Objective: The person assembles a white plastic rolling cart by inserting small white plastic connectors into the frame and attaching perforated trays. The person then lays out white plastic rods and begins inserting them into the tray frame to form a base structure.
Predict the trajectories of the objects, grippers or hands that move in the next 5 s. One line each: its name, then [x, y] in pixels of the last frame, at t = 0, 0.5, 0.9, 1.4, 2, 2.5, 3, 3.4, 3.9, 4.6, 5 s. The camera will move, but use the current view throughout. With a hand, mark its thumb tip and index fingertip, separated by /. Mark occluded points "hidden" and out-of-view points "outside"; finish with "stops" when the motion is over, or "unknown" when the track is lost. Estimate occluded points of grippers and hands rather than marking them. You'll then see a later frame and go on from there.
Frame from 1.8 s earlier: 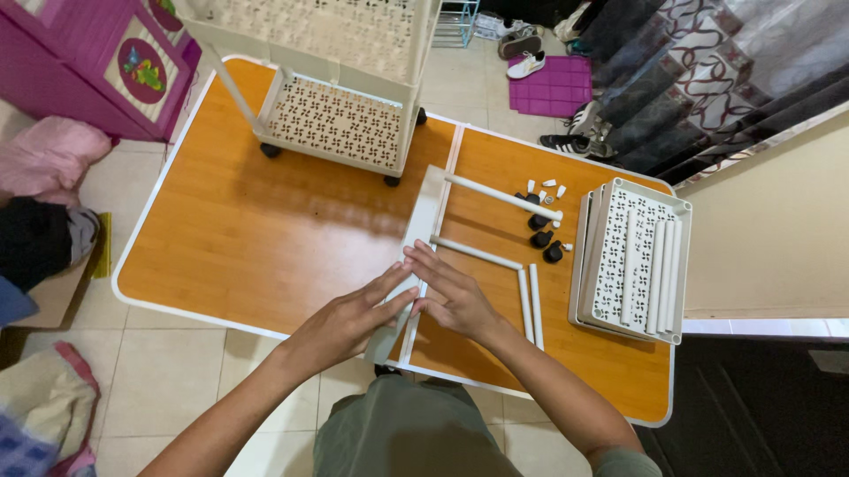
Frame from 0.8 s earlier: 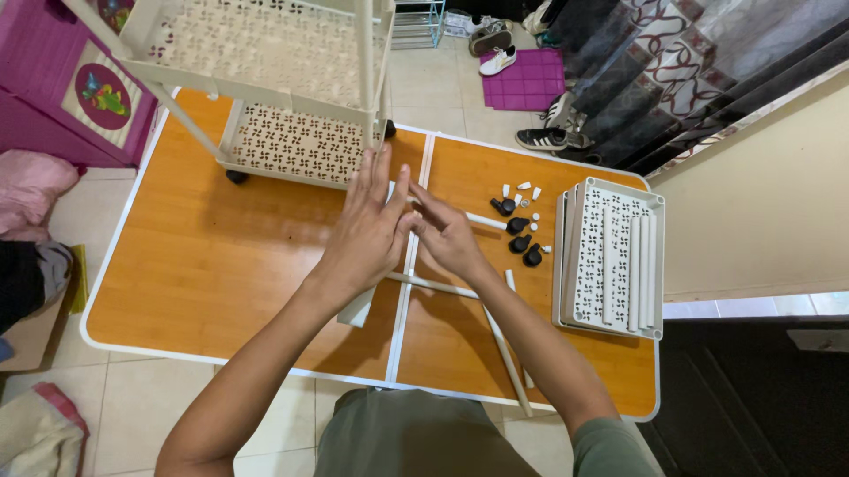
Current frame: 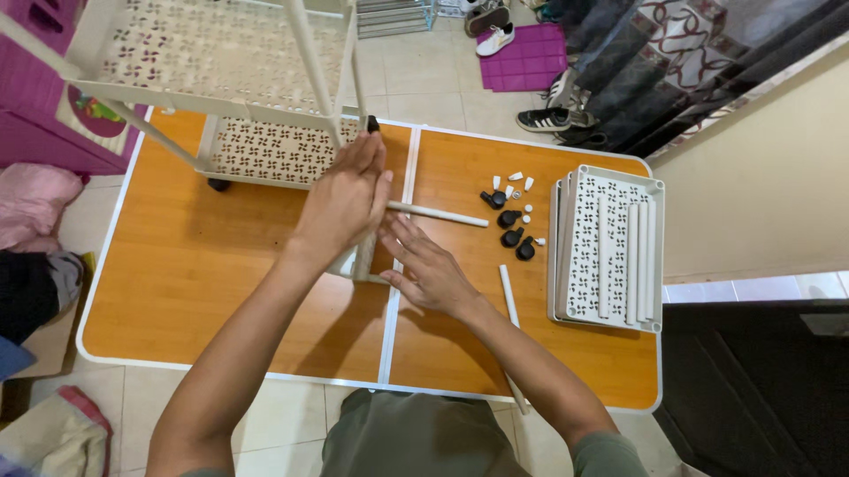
white perforated tray with rod legs: [356, 232] [362, 210] [362, 210] [362, 210] [362, 210] [362, 210] [362, 210] [363, 199] [366, 197] [364, 186] [364, 186]
white plastic rod: [512, 384] [512, 384] [512, 384] [516, 370] [555, 372] [537, 323] [468, 285] [447, 270] [444, 266] [443, 260] [442, 268]
left hand: [386, 175]/[377, 147] [430, 243]/[436, 215] [467, 338]/[483, 322] [483, 358]/[500, 344] [505, 358]/[528, 340] [475, 337]/[497, 307] [340, 282]/[353, 247] [323, 273]/[354, 239] [332, 267]/[358, 245] [324, 263]/[358, 243] [326, 263]/[356, 242]
right hand: [385, 276]/[381, 231] [462, 294]/[467, 259] [510, 345]/[514, 327] [503, 369]/[507, 355] [542, 369]/[541, 352] [529, 327]/[530, 305] [460, 290]/[452, 266] [451, 282]/[436, 256] [446, 277]/[433, 253] [437, 271]/[431, 258] [432, 273]/[431, 264]

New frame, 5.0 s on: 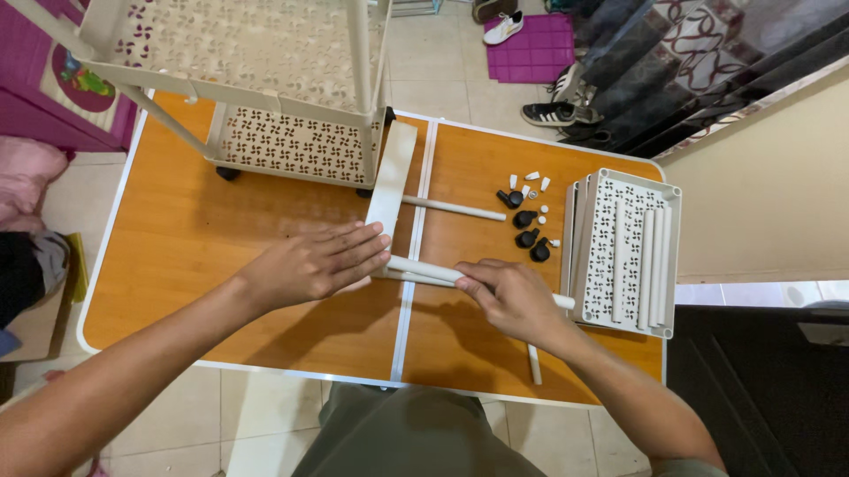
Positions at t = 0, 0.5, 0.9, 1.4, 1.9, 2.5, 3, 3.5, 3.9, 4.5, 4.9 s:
white perforated tray with rod legs: [389, 189] [397, 211] [404, 221] [403, 245] stops
white plastic rod: [475, 281] [416, 319] [443, 343] [431, 344] stops
white plastic rod: [532, 347] [532, 347] [532, 347] [532, 347] [542, 341] [553, 326] [674, 400] [738, 459] [703, 441] [667, 415] [621, 391]
left hand: [353, 271]/[386, 251] [367, 294]/[367, 257] [381, 293]/[373, 257] [576, 440]/[595, 416] [545, 367]/[544, 351] [568, 383]/[573, 355] [609, 412]/[643, 386] [619, 404]/[659, 402] [644, 400]/[668, 383] [662, 447]/[672, 436] [631, 438]/[646, 421]
right hand: [462, 284]/[459, 273] [439, 349]/[419, 305] [466, 340]/[438, 321] [541, 354]/[537, 334] [545, 362]/[549, 342] [567, 371]/[566, 341] [698, 413]/[702, 412] outside outside [698, 454]/[711, 416] [618, 370]/[628, 358]

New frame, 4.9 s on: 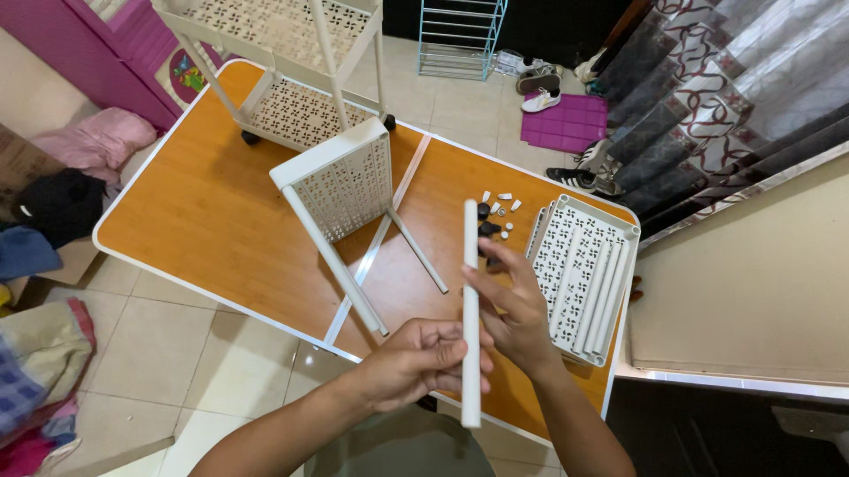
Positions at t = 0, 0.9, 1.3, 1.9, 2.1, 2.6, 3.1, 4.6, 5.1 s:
white plastic rod: [471, 313] [431, 205] [421, 189] [430, 189] [430, 184] [429, 189] [432, 193] [438, 197] [438, 197]
left hand: [460, 343]/[487, 342] [367, 166]/[376, 136] [353, 156]/[381, 118] [349, 163]/[381, 121] [348, 162]/[382, 122] [348, 167]/[382, 124] [352, 165]/[382, 120] [490, 365]/[513, 335] [492, 396]/[501, 374]
right hand: [469, 291]/[466, 268] [438, 220]/[440, 202] [429, 211]/[430, 189] [429, 205]/[436, 182] [431, 199]/[436, 183] [431, 192]/[420, 203] [433, 184]/[418, 200] [550, 351]/[549, 336] [543, 372]/[544, 358]

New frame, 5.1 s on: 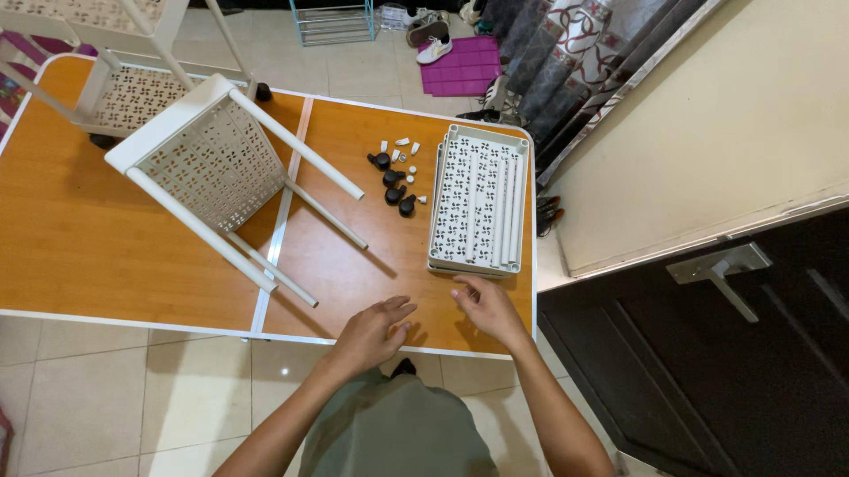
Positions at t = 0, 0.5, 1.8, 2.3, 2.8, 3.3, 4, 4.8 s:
white plastic rod: [472, 201] [472, 201] [474, 201] [474, 201] [472, 197] [461, 203] [466, 205] [415, 234]
left hand: [405, 326]/[412, 305] [419, 305]/[426, 291] [457, 259]/[460, 253] [461, 264]/[464, 256] [464, 273]/[464, 261] [464, 275]/[465, 261] [457, 277]/[460, 263] [412, 279]/[410, 264]
right hand: [453, 293]/[455, 280] [458, 290]/[461, 280] [469, 246]/[479, 240] [469, 246]/[481, 237] [469, 247]/[480, 230] [467, 254]/[474, 229] [476, 248]/[482, 239] [411, 292]/[417, 280]

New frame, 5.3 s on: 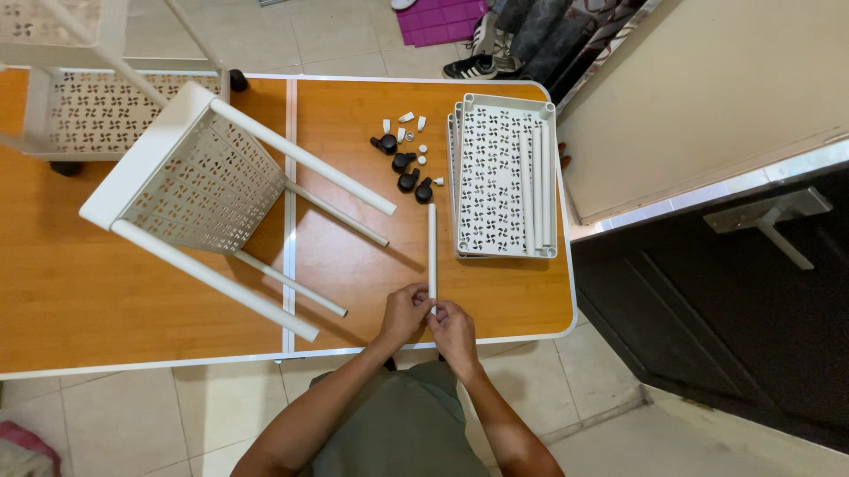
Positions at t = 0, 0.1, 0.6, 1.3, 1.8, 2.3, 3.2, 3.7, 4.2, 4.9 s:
white perforated tray holding rods: [505, 176] [505, 176] [505, 176] [509, 175] [501, 178] [485, 188] [336, 298] [224, 340] [180, 327] [165, 321]
left hand: [431, 299]/[429, 289] [432, 299]/[429, 287] [438, 295]/[433, 284] [464, 235]/[454, 220] [464, 220]/[458, 198] [450, 245]/[440, 221] [298, 387]/[280, 361] [194, 438]/[172, 418] [149, 421]/[122, 399] [179, 393]/[137, 381]
right hand: [430, 313]/[435, 305] [431, 313]/[436, 305] [436, 311]/[445, 300] [551, 242]/[563, 229] [555, 222]/[559, 195] [547, 234]/[548, 204] [401, 337]/[397, 304] [288, 362]/[271, 330] [240, 344]/[226, 314] [238, 349]/[236, 312]

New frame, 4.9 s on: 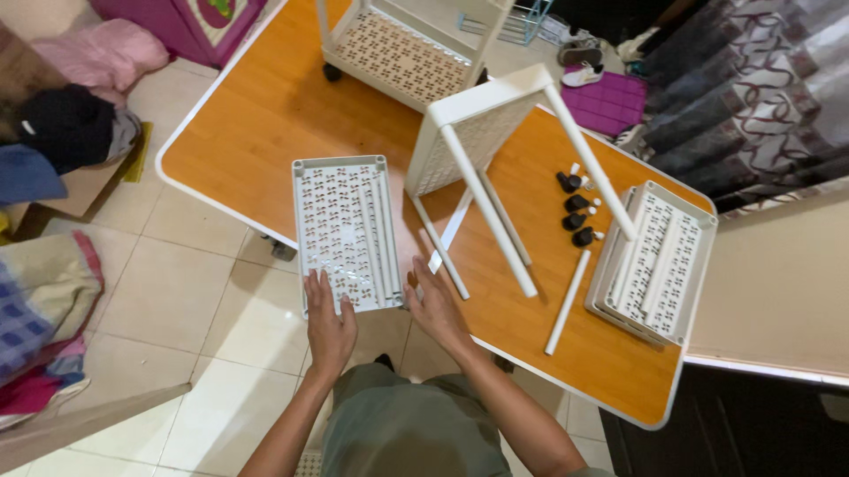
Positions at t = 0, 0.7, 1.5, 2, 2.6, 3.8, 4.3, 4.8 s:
white perforated tray holding rods: [658, 262] [658, 262] [636, 259] [637, 257] [580, 268] [349, 245] [346, 233] [357, 234]
left hand: [344, 299]/[321, 271] [556, 336]/[557, 299] [620, 325]/[630, 276] [619, 324]/[627, 288] [568, 352]/[571, 314] [362, 331]/[334, 297] [355, 320]/[330, 279] [425, 330]/[416, 291]
right hand: [407, 288]/[418, 259] [572, 331]/[601, 303] [629, 334]/[661, 295] [637, 334]/[646, 327] [585, 360]/[593, 351] [382, 330]/[386, 320] [375, 318]/[376, 306] [438, 327]/[441, 307]

